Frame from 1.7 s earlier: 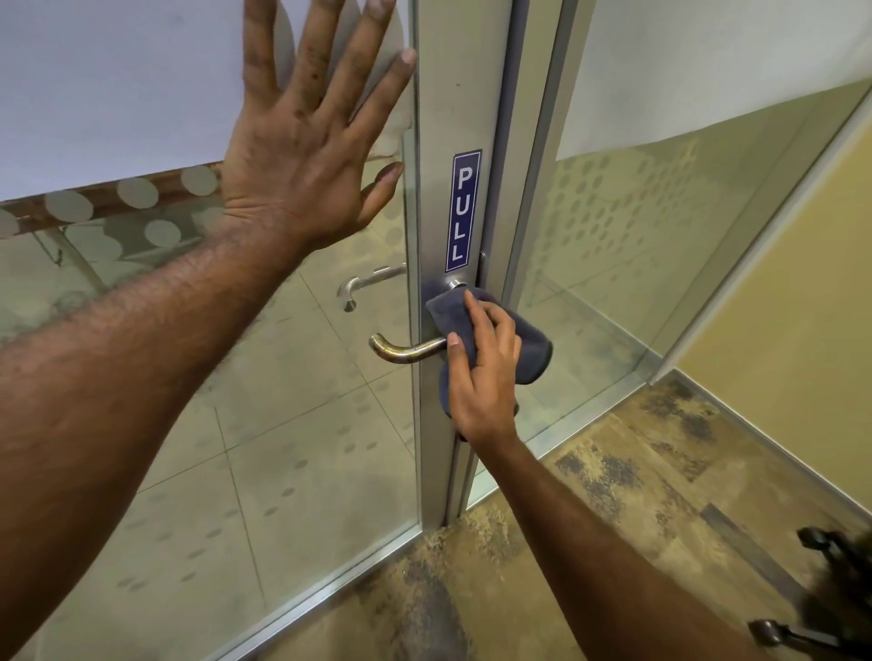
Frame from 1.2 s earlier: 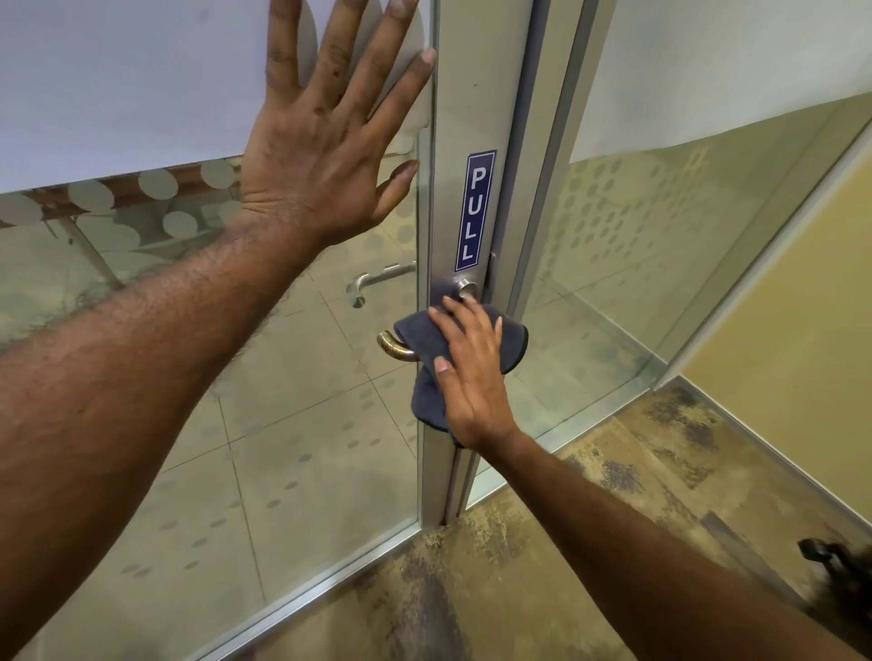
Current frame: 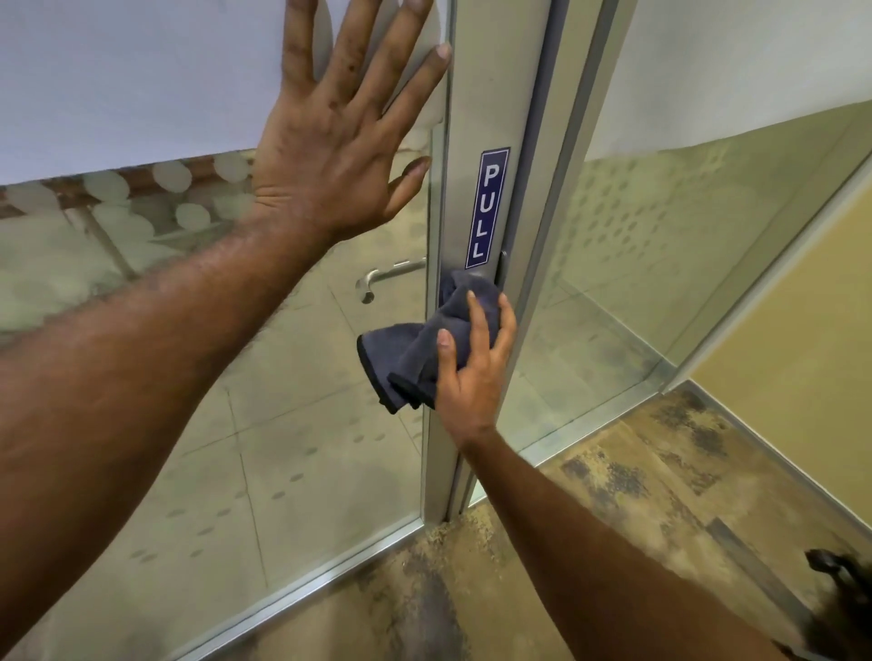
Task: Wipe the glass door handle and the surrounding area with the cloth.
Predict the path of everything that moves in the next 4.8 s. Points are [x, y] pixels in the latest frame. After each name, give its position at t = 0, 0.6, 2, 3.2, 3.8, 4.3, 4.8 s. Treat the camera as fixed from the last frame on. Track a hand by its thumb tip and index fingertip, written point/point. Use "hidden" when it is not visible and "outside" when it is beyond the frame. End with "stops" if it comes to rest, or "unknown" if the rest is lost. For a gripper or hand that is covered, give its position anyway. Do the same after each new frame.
dark blue-grey cloth: [429, 348] [429, 361] [451, 358] [438, 345] [453, 333] [462, 339] [435, 340]
left hand: [431, 144]/[441, 22] [430, 142]/[434, 24] [421, 154]/[386, 96] [421, 152]/[394, 83] [419, 152]/[397, 80] [421, 154]/[396, 86] [422, 147]/[405, 63]
right hand: [444, 328]/[470, 295] [449, 337]/[458, 310] [376, 345]/[415, 319] [407, 347]/[431, 323] [414, 378]/[384, 359] [430, 353]/[467, 282] [476, 290]/[455, 304]

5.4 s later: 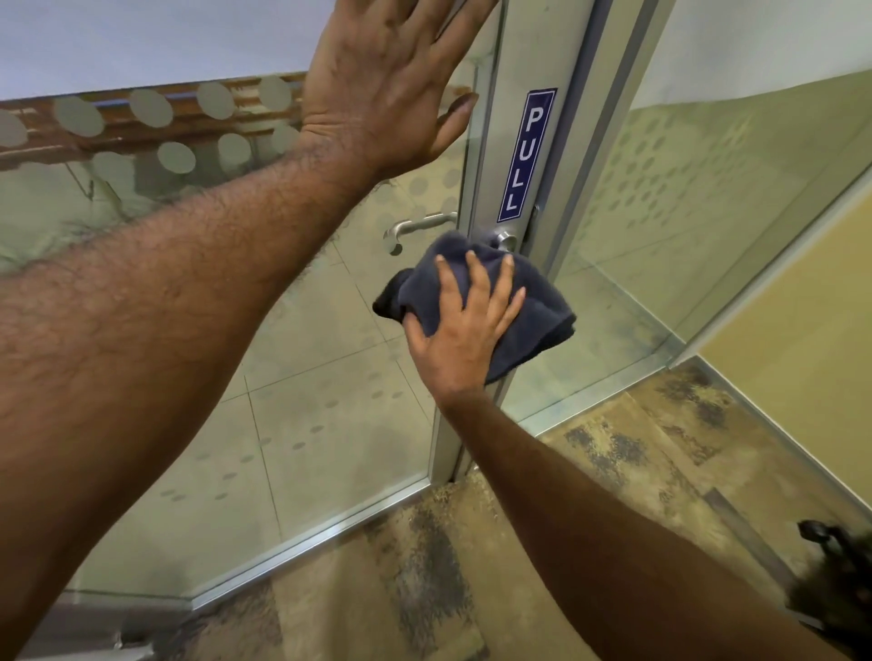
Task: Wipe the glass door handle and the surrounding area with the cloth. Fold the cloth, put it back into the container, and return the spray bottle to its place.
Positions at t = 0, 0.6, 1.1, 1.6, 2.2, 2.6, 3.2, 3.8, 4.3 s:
dark blue-grey cloth: [480, 303] [483, 280] [464, 295] [472, 286] [486, 308] [522, 348] [619, 393] [735, 506] [753, 523]
left hand: [474, 75]/outside [474, 80]/outside [472, 79]/outside [475, 75]/outside [477, 77]/outside [480, 90]/outside [643, 394]/[615, 412] [759, 471]/[762, 435] [738, 465]/[746, 442]
right hand: [406, 309]/[443, 257] [429, 312]/[415, 278] [466, 262]/[516, 242] [480, 254]/[535, 260] [458, 353]/[475, 300] [502, 397]/[514, 334] [574, 444]/[620, 384] [763, 518]/[700, 489] [818, 577]/[790, 522]

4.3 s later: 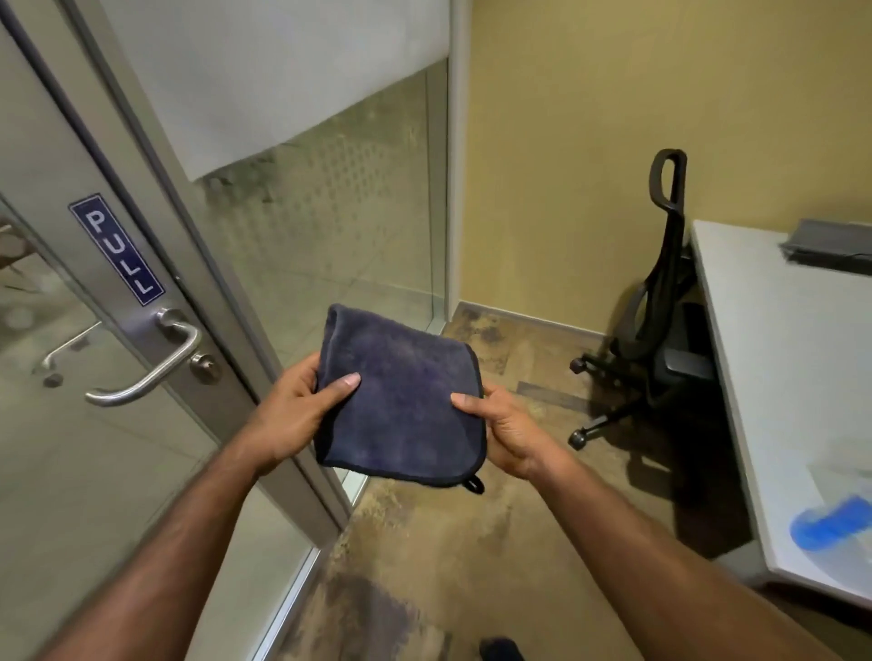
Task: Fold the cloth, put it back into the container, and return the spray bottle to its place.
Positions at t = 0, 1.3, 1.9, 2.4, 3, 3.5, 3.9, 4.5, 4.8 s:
dark blue-grey cloth: [402, 398] [696, 488] outside outside outside outside outside outside outside
left hand: [358, 373]/[363, 357] [605, 439]/[600, 428] [856, 504]/[830, 481] outside outside outside outside outside outside
right hand: [444, 402]/[439, 381] [710, 476]/[712, 469] outside outside outside outside outside outside outside

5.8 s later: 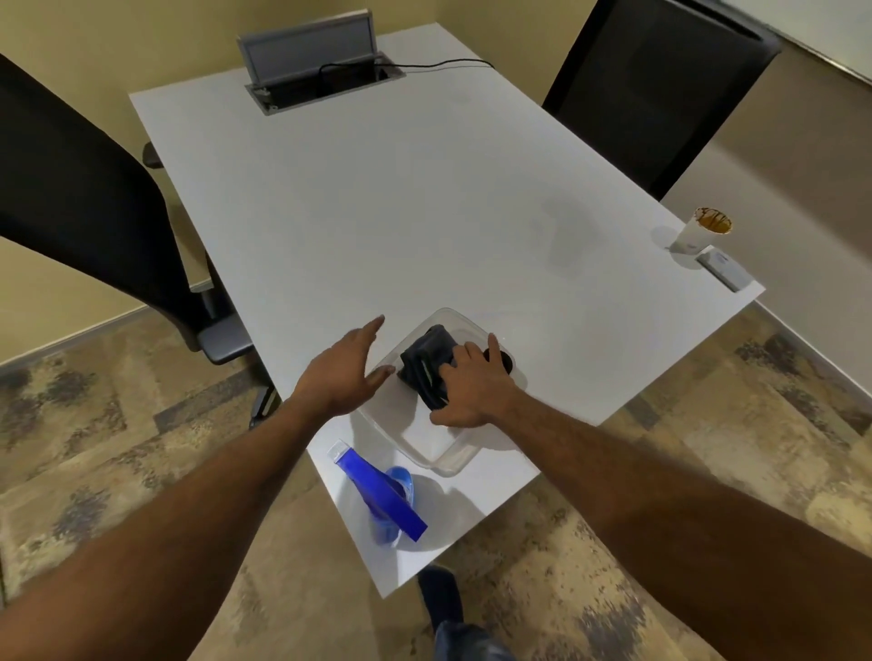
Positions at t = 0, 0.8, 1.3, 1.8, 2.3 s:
dark blue-grey cloth: [439, 365] [422, 425] stops
blue spray bottle: [387, 499] [385, 489] [459, 421] [409, 393] [405, 398]
clear plastic container: [436, 398] [429, 395] [418, 382] [436, 413] [435, 412]
left hand: [394, 363]/[380, 311] [381, 417]/[357, 387] [372, 411]/[355, 382] [362, 412]/[336, 390] [359, 415]/[336, 391]
right hand: [433, 415]/[446, 378] [346, 526]/[372, 464] [436, 449]/[446, 415] [401, 406]/[403, 368] [390, 412]/[408, 367]

